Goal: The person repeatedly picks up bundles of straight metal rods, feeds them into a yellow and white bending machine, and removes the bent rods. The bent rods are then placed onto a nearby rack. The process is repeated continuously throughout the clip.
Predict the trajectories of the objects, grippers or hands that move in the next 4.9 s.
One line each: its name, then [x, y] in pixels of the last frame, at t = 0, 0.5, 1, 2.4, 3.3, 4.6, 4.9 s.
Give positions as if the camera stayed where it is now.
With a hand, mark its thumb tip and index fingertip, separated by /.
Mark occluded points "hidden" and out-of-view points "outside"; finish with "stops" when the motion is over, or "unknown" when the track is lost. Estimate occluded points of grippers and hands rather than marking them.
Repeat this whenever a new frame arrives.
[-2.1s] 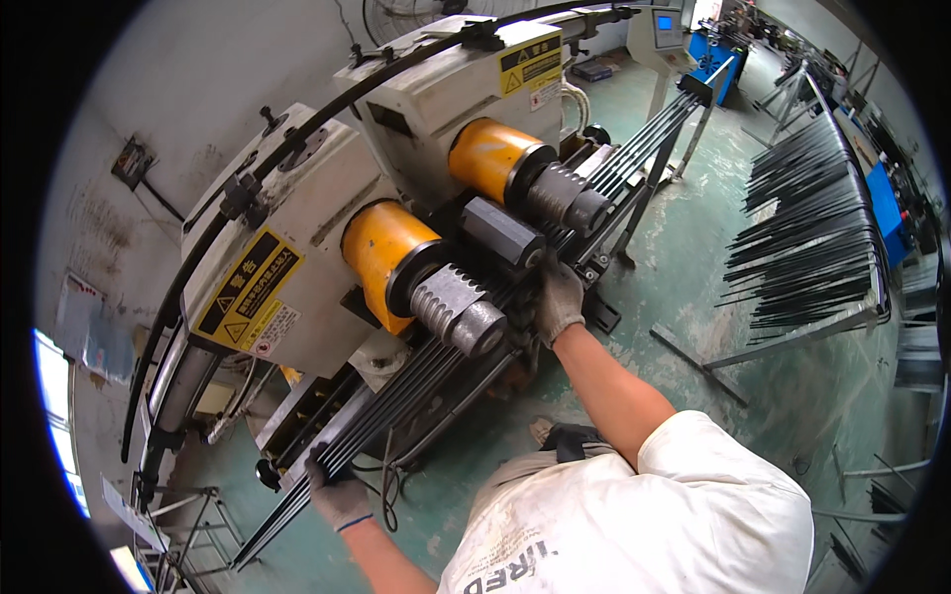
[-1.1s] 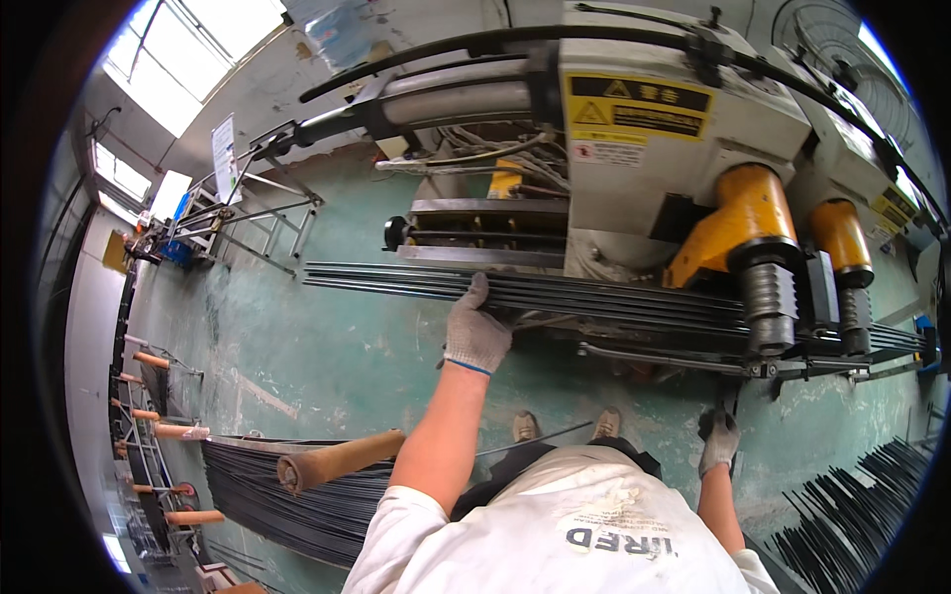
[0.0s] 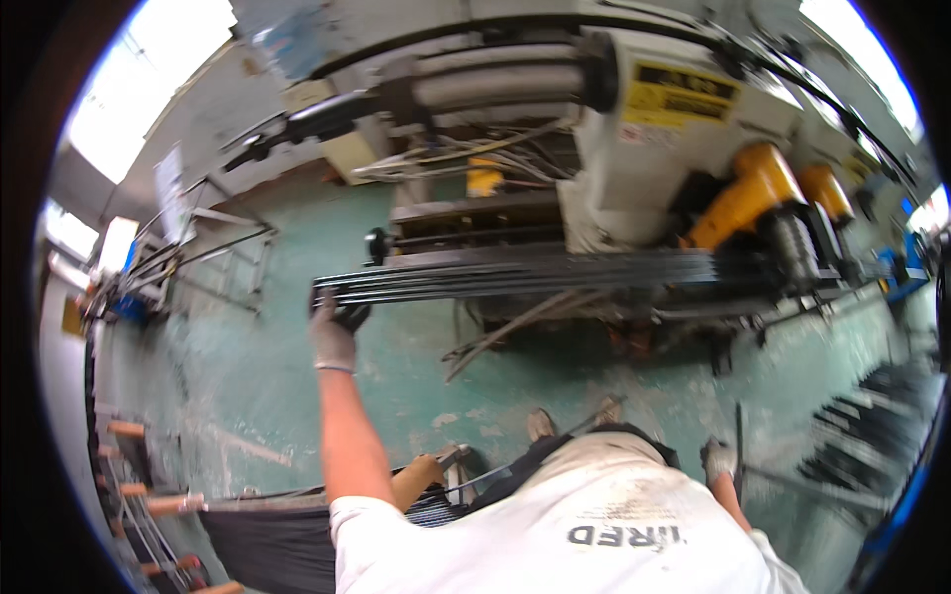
bundle of dark metal rods: [639, 272] [679, 280] [684, 324] [780, 258] [827, 266] [817, 264] [820, 264]
left hand: [322, 293]/[320, 281] [296, 314]/[315, 297] [543, 350]/[549, 341] [467, 250]/[488, 233] [849, 76]/[809, 47] [858, 97]/[838, 75] [855, 92]/[837, 75]
right hand: [707, 437]/[703, 444] [698, 404]/[694, 415] [719, 370]/[718, 373] [809, 259]/[793, 252] [810, 242]/[804, 236] stops

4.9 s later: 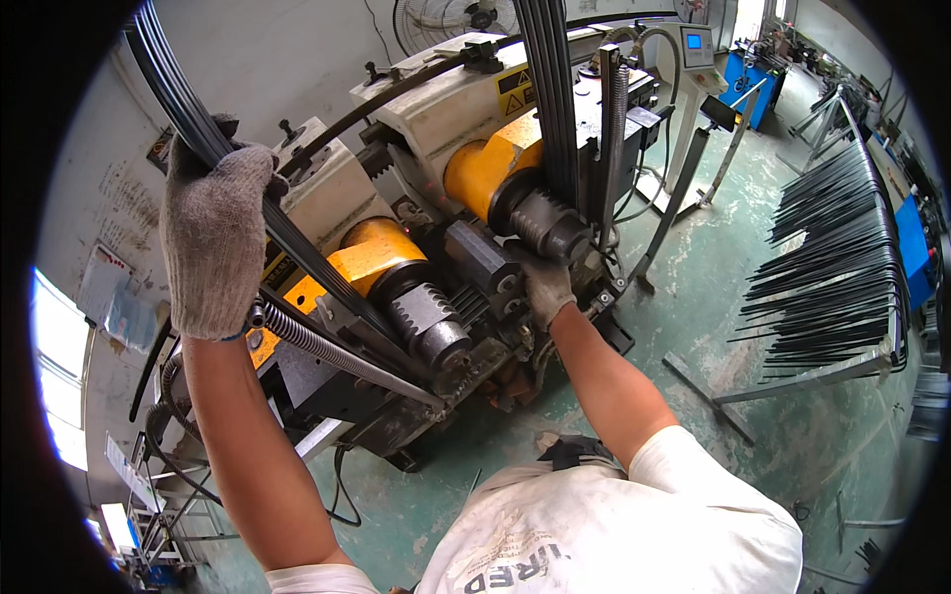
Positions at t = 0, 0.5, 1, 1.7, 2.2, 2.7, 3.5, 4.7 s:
bundle of dark metal rods: [478, 304] [482, 312] [484, 313] [475, 304] [499, 342] outside hidden hidden
single dark metal rod: hidden hidden [448, 529] [448, 529] [448, 529] hidden hidden [425, 564]
left hand: [250, 152]/[246, 152] [256, 200]/[257, 182] [259, 215]/[254, 185] [263, 238]/[246, 193] [247, 339]/[224, 287] unknown
right hand: [513, 250]/[511, 242] [515, 265]/[510, 253] [517, 265]/[513, 261] [516, 272]/[514, 260] [558, 284]/[559, 280] [452, 433]/[441, 408] unknown

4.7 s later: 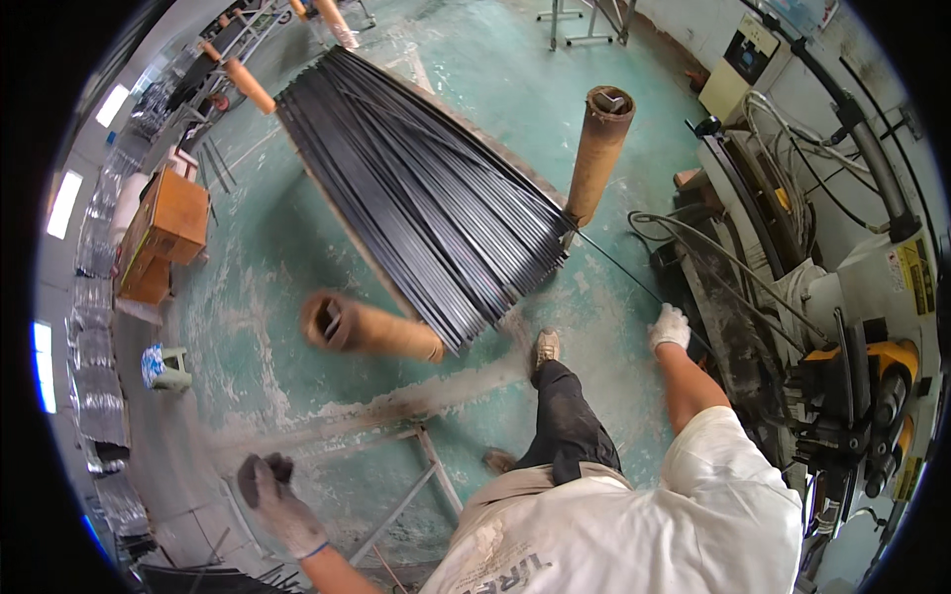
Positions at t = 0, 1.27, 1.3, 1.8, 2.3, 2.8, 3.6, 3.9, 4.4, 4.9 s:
bundle of dark metal rods: hidden hidden hidden [467, 166] [484, 196] [532, 256] [827, 370] [854, 392] [853, 384] [839, 381]
left hand: [258, 462]/[259, 453] [292, 360]/[303, 359] [292, 360]/[303, 359] [353, 292]/[352, 281] [473, 247]/[476, 252] [536, 233]/[543, 238] [825, 212]/[829, 207] [806, 138]/[808, 152] [821, 220]/[824, 232] [816, 181]/[818, 191]
right hand: [652, 328]/[664, 312] [530, 244]/[538, 241] [531, 243]/[538, 240] [530, 220]/[542, 221] [578, 305]/[594, 318] [677, 478]/[684, 480] [812, 466]/[814, 460] [848, 479]/[843, 474] [859, 454]/[857, 448] [841, 439]/[833, 447]

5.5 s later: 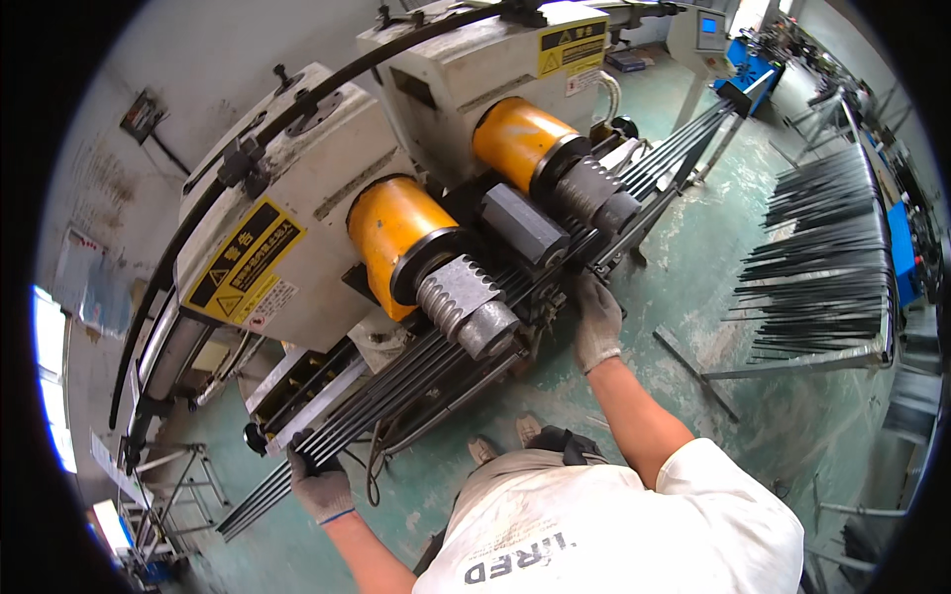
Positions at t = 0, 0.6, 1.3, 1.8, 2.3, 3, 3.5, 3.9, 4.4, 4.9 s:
bundle of dark metal rods: [446, 356] [423, 367] [401, 383] [470, 338] [497, 368] [469, 330] [514, 291] [517, 277] [524, 283] [525, 281]
left hand: [289, 449]/[295, 433] [306, 439]/[309, 424] [224, 524]/[222, 515] [222, 537]/[225, 518] [329, 510]/[339, 496] [324, 470]/[336, 461] [276, 490]/[281, 459] [195, 469]/[206, 443] [116, 325]/[117, 299] [332, 67]/[290, 60]
right hand: [591, 276]/[575, 276] [567, 335]/[568, 329] [564, 393]/[564, 396] [566, 420]/[573, 427] [568, 375]/[576, 368] [570, 344]/[574, 344] [592, 251]/[570, 249] [570, 217]/[557, 214] [553, 214]/[548, 204] [553, 216]/[547, 206]

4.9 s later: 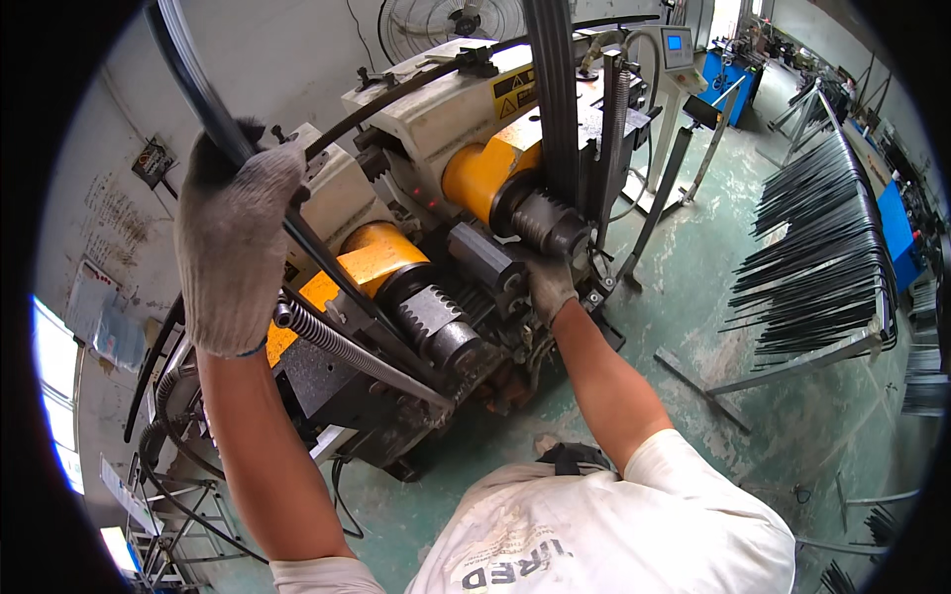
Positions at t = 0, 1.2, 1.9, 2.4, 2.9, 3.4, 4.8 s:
bundle of dark metal rods: [478, 304] [475, 304] [488, 313] [482, 309] [487, 315] [515, 324] hidden
left hand: [296, 151]/[271, 142] [287, 149]/[269, 144] [294, 222]/[282, 183] [286, 239]/[279, 189] [264, 258]/[281, 219] [324, 267]/[304, 251] unknown
right hand: [514, 247]/[511, 240] [513, 249]/[510, 244] [519, 272]/[514, 263] [517, 270]/[510, 257] [523, 276]/[520, 268] [535, 258]/[525, 257] unknown

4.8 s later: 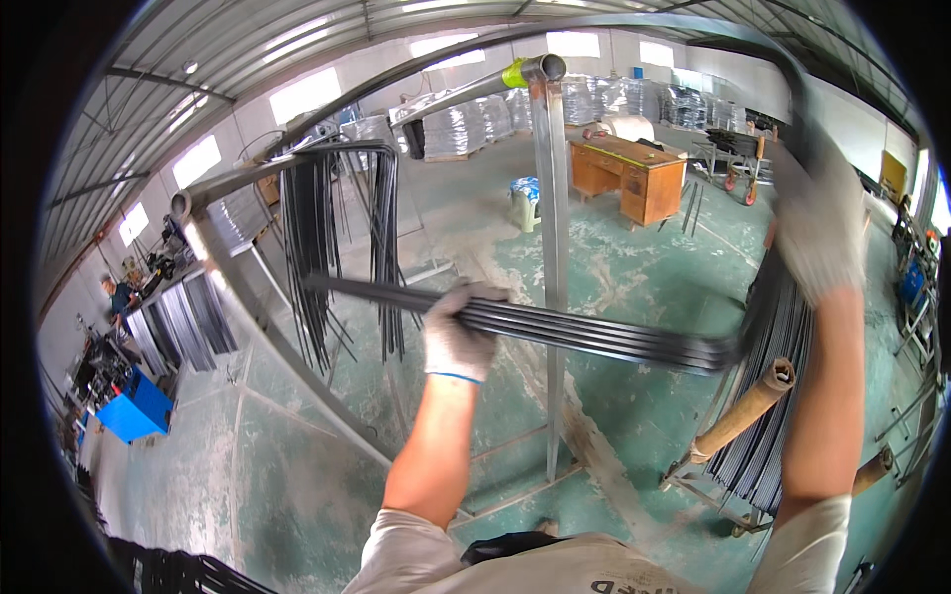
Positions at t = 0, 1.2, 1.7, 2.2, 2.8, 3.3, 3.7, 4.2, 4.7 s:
bundle of dark metal rods: hidden hidden hidden [802, 411] [808, 403] [795, 473] [784, 541] hidden hidden
left hand: [460, 290]/[470, 286] [749, 340]/[742, 341] [782, 357]/[775, 362] [776, 359]/[772, 361] [796, 379]/[799, 374] [787, 458]/[781, 470] [818, 510]/[815, 517] unknown
right hand: [771, 170]/[767, 162] [741, 565]/[745, 570] [776, 476]/[790, 488] [775, 479]/[774, 488] [786, 471]/[780, 487] outside outside unknown

